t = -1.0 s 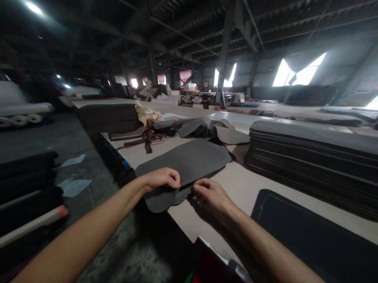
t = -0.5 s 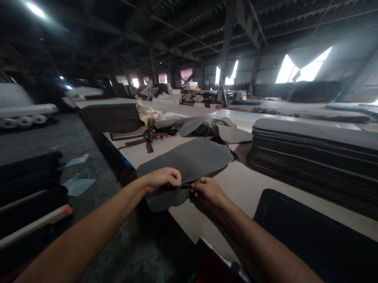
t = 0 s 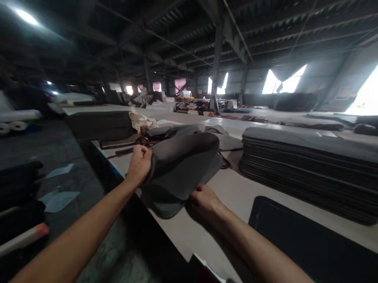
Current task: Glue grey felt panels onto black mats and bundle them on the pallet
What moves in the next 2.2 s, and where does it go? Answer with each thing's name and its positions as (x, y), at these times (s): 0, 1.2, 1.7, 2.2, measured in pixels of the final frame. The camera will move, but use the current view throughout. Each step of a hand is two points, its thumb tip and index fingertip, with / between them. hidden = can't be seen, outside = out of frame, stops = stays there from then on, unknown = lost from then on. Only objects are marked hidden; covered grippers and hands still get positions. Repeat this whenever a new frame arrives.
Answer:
grey felt panel: (180, 153) (149, 119) (164, 152) (190, 184)
left hand: (151, 151)/(149, 153) (126, 115)/(123, 119) (156, 126)/(153, 127) (204, 249)/(203, 247)

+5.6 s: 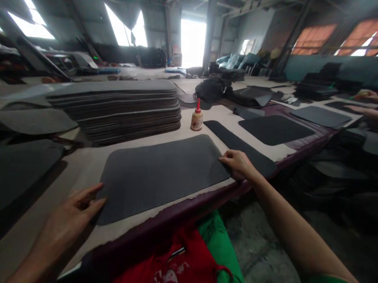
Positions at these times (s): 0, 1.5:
grey felt panel: (162, 175) (181, 172)
left hand: (105, 194)/(101, 187) (91, 190)/(87, 178)
right hand: (219, 159)/(224, 162) (217, 154)/(223, 148)

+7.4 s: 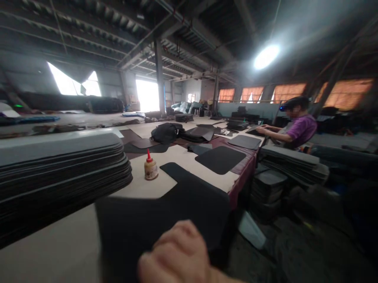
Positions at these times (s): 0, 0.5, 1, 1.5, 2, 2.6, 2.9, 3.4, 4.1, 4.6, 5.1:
black rounded mat: (159, 220) outside outside outside stops
glue bottle with red nozzle: (151, 168) (151, 168) (151, 168) (151, 168) (150, 169) (61, 274) outside outside outside (85, 210) (128, 209)
right hand: (139, 275)/(129, 275) outside (158, 238)/(156, 220) (153, 176)/(162, 166) (146, 177)/(153, 172) (59, 275)/(73, 250) outside outside outside (87, 207)/(89, 199) unknown

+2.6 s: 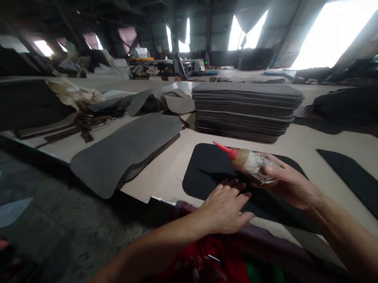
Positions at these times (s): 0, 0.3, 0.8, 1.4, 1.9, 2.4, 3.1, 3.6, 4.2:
glue bottle with red nozzle: (251, 164) (226, 172) (215, 174) (216, 138) (255, 138) (294, 161) outside (297, 206) (217, 164)
left hand: (256, 216)/(253, 195) (255, 215)/(251, 197) (254, 214)/(252, 198) (256, 216)/(252, 195) (254, 215)/(252, 195) (248, 211)/(250, 193) (249, 210)/(250, 193) (215, 179)/(220, 173) (179, 178)/(190, 170)
right hand: (261, 165)/(251, 157) (228, 172)/(228, 159) (216, 175)/(216, 165) (217, 140)/(216, 134) (259, 137)/(261, 132) unknown

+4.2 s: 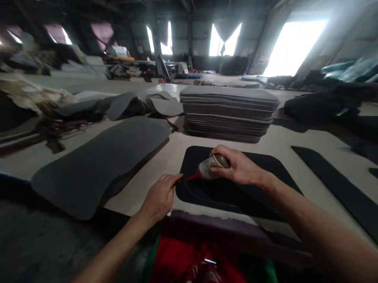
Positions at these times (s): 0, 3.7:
glue bottle with red nozzle: (210, 167) (284, 137)
long black strip: (337, 185) outside
left hand: (172, 185)/(183, 176) (257, 184)/(234, 157)
right hand: (212, 169)/(211, 159) outside

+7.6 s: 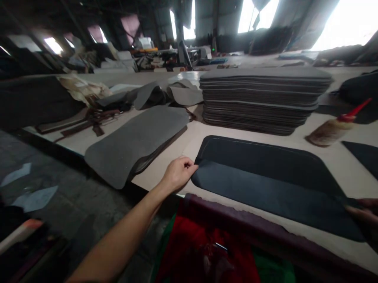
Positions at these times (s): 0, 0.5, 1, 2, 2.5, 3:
glue bottle with red nozzle: (331, 131) (331, 131) (331, 131) (331, 131) (329, 138) (327, 148)
long black strip: (269, 195) (269, 195) (264, 191) (251, 188) stops
left hand: (196, 166)/(193, 171) (197, 168)/(194, 171) (217, 180)/(217, 175) unknown

